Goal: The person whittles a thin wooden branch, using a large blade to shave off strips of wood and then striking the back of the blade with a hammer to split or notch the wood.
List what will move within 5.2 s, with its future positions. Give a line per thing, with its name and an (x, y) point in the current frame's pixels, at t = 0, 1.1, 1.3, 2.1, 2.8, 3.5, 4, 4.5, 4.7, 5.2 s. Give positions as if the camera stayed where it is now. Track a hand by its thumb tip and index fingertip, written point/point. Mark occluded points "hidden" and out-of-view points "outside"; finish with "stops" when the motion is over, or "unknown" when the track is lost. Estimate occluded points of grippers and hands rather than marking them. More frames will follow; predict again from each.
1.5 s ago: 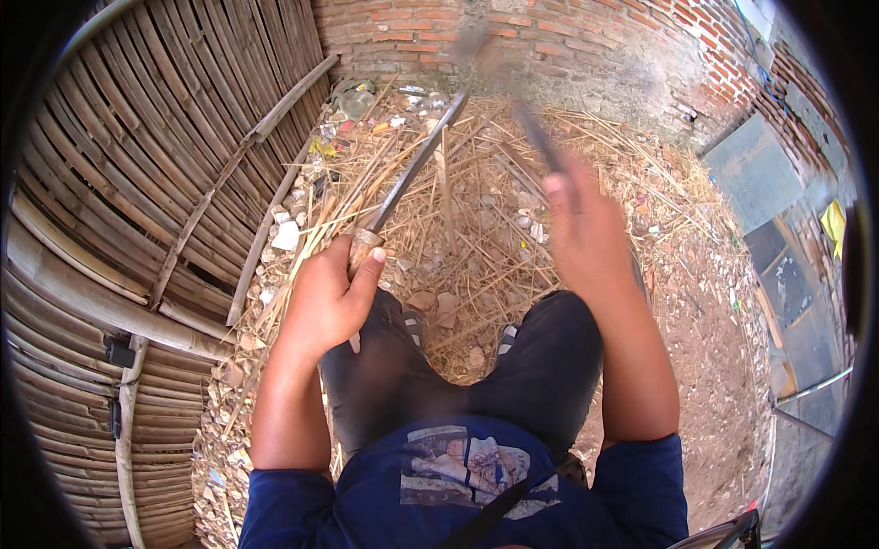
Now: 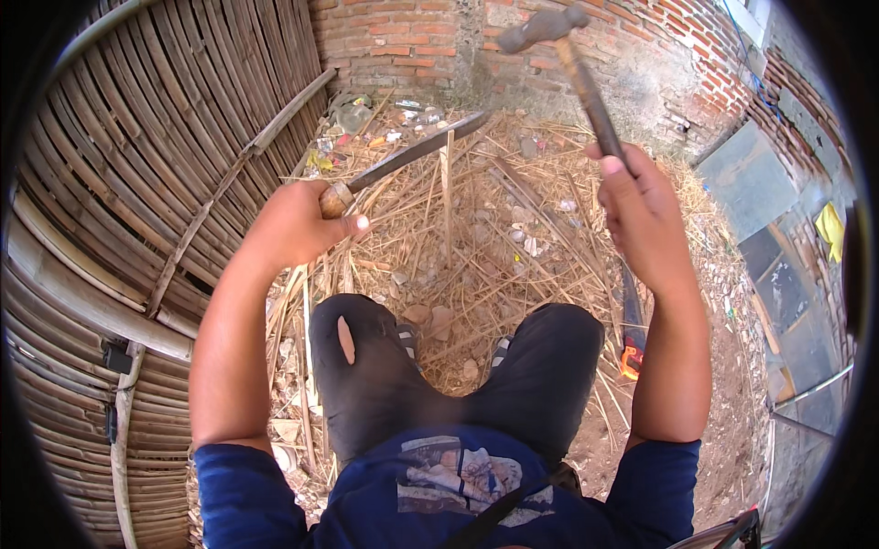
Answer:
machete with wooden handle: (394, 162) (409, 174) (410, 173) (405, 171) (400, 173) (385, 172) (384, 178) (385, 193) (395, 191) (409, 191)
hammer with dark handle: (586, 93) (526, 159) (558, 123) (544, 156) (530, 152) (555, 102) (570, 84) (539, 104) (502, 174) (535, 141)
left hand: (360, 223)/(328, 217) (365, 225)/(339, 218) (364, 227)/(338, 220) (363, 224)/(339, 220) (354, 232)/(329, 227) (341, 233)/(318, 229) (339, 236)/(316, 230) (344, 247)/(323, 240) (355, 247)/(334, 239) (372, 240)/(349, 236)
right hand: (605, 161)/(588, 161) (551, 190)/(565, 182) (579, 163)/(586, 163) (570, 184)/(587, 185) (555, 178)/(569, 173) (569, 139)/(586, 146) (576, 132)/(591, 140) (547, 159)/(561, 165) (515, 201)/(533, 204) (529, 184)/(532, 188)

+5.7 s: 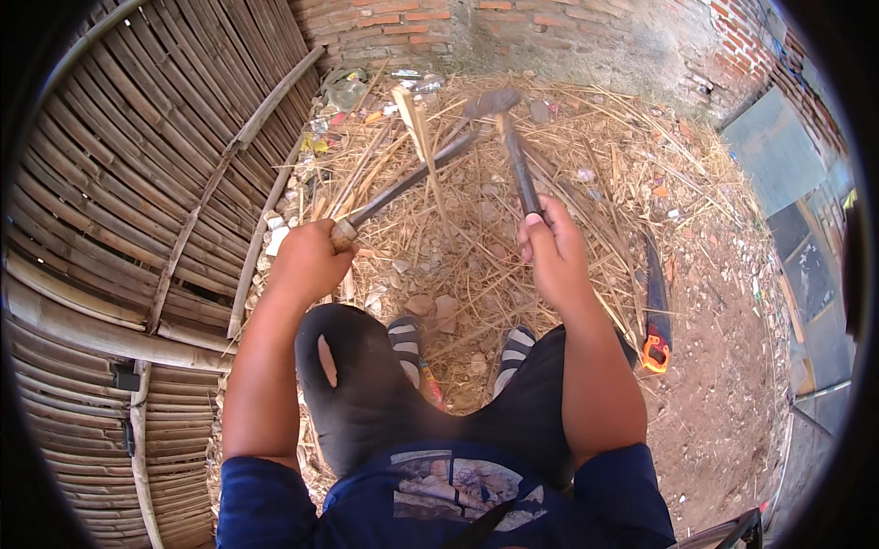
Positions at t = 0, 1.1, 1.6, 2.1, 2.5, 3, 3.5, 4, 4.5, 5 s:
machete with wooden handle: (391, 194) (394, 198) (390, 202) (397, 196) (397, 188) (395, 199) (393, 207) (395, 209) stops
hammer with dark handle: (516, 161) (522, 155) (510, 154) (497, 167) (471, 189) (446, 174) (447, 183) (449, 191) (447, 195) (440, 197)
left hand: (355, 251)/(333, 245) (359, 254)/(338, 248) (356, 256)/(337, 252) (365, 249)/(347, 245) (368, 238)/(353, 236) (369, 246)/(354, 244) (367, 253)/(355, 249) (371, 253)/(357, 250) (370, 258)/(356, 253) (375, 262)/(358, 256)
right hand: (525, 216)/(522, 202) (530, 218)/(524, 195) (514, 217)/(512, 193) (504, 213)/(503, 197) (487, 217)/(492, 207) (471, 211)/(473, 193) (468, 216)/(474, 204) (467, 221)/(468, 210) (468, 226)/(471, 210) (458, 231)/(466, 214)

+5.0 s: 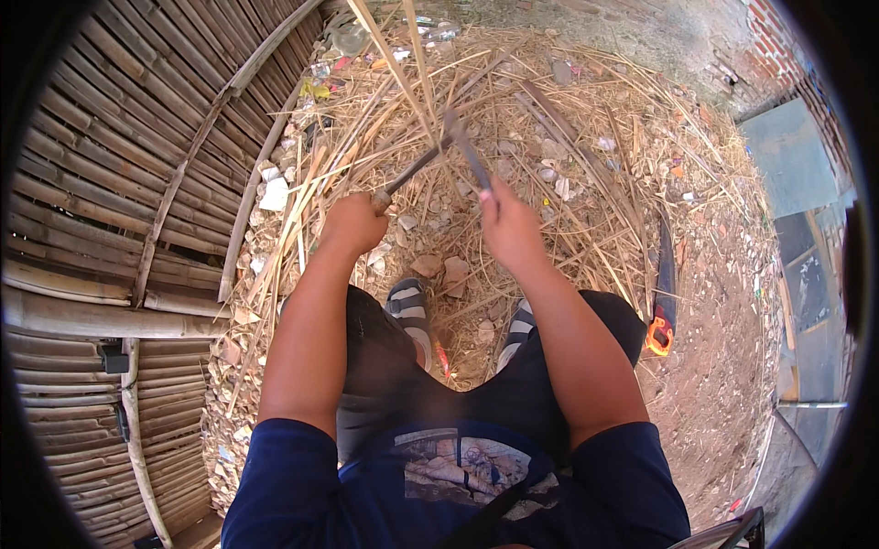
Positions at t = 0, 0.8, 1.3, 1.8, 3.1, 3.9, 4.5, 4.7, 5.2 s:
machete with wooden handle: (413, 169) (432, 167) (464, 192) (489, 193) (425, 205) (414, 197) (413, 196) (417, 199) (420, 202)
hammer with dark handle: (470, 155) (610, 290) stops
thin split bamboo stick: (430, 135) (461, 122) (482, 104) (484, 103) (329, 153) (319, 156) (330, 157) (323, 157) (336, 162)
left hand: (385, 222)/(365, 214) (404, 196)/(407, 216) (463, 207)/(466, 218) (492, 215)/(469, 218) (193, 128)/(246, 122) (195, 134)/(246, 126) (192, 141)/(245, 130) (188, 141)/(239, 131) (189, 138)/(238, 134)
right hand: (485, 195)/(493, 176) (611, 307)/(607, 317) (597, 231)/(594, 223) (479, 229)/(480, 217) (454, 244)/(477, 238) (441, 237)/(462, 229) (442, 242)/(464, 235) (438, 238)/(459, 234) (447, 245)/(466, 237)

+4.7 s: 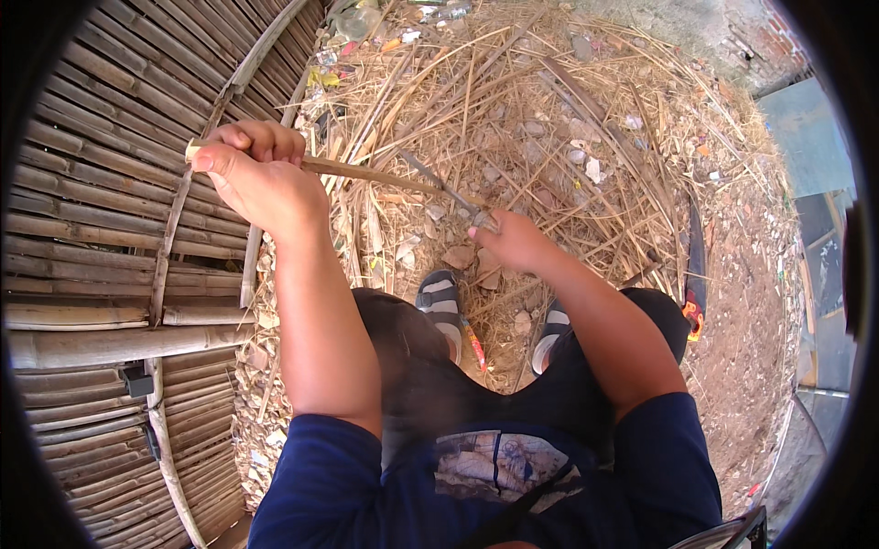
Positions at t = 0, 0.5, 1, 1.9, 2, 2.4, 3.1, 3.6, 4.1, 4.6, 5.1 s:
machete with wooden handle: (448, 192) (450, 194) (451, 205) (454, 194) (463, 195) (465, 207) (468, 208) (471, 207) (463, 205) (469, 204) (424, 198)
thin split bamboo stick: (354, 172) (363, 175) (359, 185) (351, 160) (356, 146) (352, 164) (350, 166) (355, 171) (350, 170) (403, 172) (358, 181)
left hand: (180, 168)/(242, 142) (181, 163)/(242, 146) (152, 168)/(212, 155) (106, 277)/(87, 233) (324, 458)/(230, 371) (541, 456)/(582, 398) (563, 483)/(607, 423) (558, 495)/(605, 432) (129, 244)/(145, 206) (161, 144)/(243, 105) (158, 176)/(223, 147)

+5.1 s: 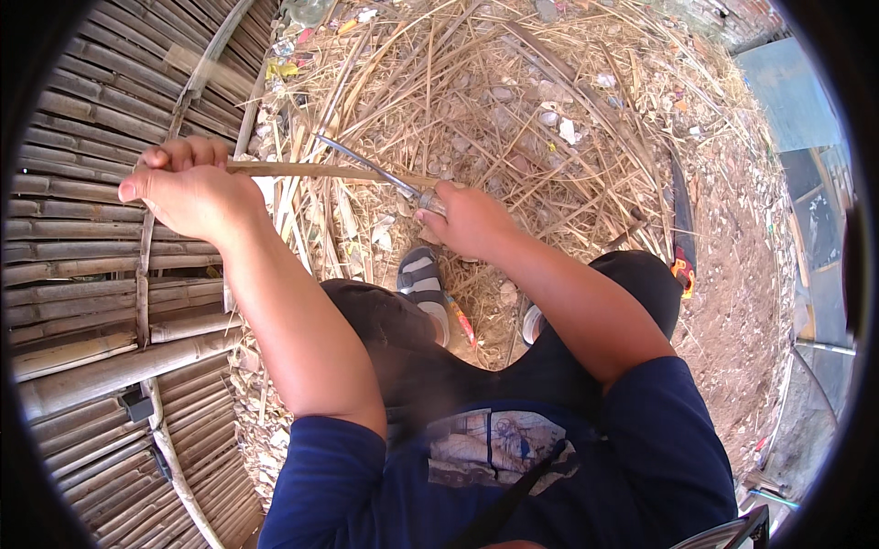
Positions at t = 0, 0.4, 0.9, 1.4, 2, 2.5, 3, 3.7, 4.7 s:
machete with wooden handle: (389, 177) (439, 182) (450, 192) (439, 142) (449, 130) (451, 186) (371, 270) (429, 198) (432, 188)
thin split bamboo stick: (309, 170) (311, 175) (311, 181) (273, 176) (340, 199) (356, 236) (370, 225) (380, 254) (353, 253)
left hand: (109, 202)/(168, 159) (114, 207)/(167, 170) (117, 220)/(167, 179) (56, 306)/(51, 316) (281, 408)/(269, 402) (308, 412)/(309, 420) (323, 423)/(330, 435) (313, 428)/(320, 439) (300, 428)/(309, 444)
right hand: (431, 217)/(451, 205) (460, 214)/(479, 208) (472, 226)/(489, 219) (478, 188)/(498, 177) (520, 192)/(543, 170) (514, 240)/(528, 212) (471, 254)/(478, 240) (497, 242)/(492, 216) (495, 243)/(502, 222)

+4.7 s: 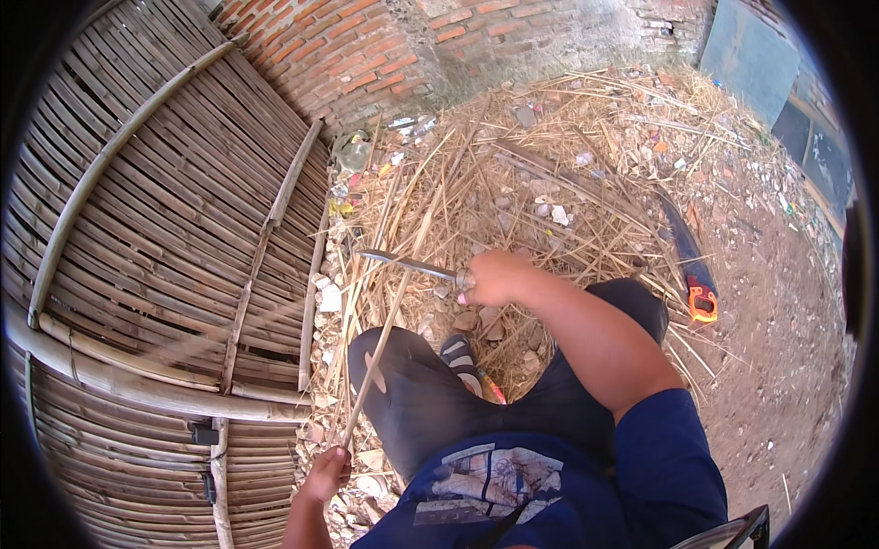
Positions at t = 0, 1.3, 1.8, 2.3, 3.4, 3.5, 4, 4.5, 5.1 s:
machete with wooden handle: (424, 268) (392, 338) (438, 249) (439, 247) (433, 245) (436, 243) (438, 243) (423, 266) (437, 261)
thin split bamboo stick: (389, 323) (417, 303) (409, 304) (404, 312) (398, 301) (399, 301) (342, 305) (359, 297) (341, 252)
left hand: (340, 448)/(346, 464) (353, 442)/(357, 461) (334, 442)/(338, 459) (334, 442)/(335, 461) (336, 440)/(339, 455) (335, 437)/(337, 452) (247, 370)/(237, 370) (221, 276)/(219, 264) (237, 217)/(254, 221)
right hand: (471, 296)/(478, 284) (457, 325)/(457, 316) (485, 277)/(493, 265) (491, 269)/(487, 260) (481, 272)/(485, 256) (480, 273)/(486, 251) (457, 276)/(479, 253) (441, 291)/(459, 291) (460, 287)/(470, 271)

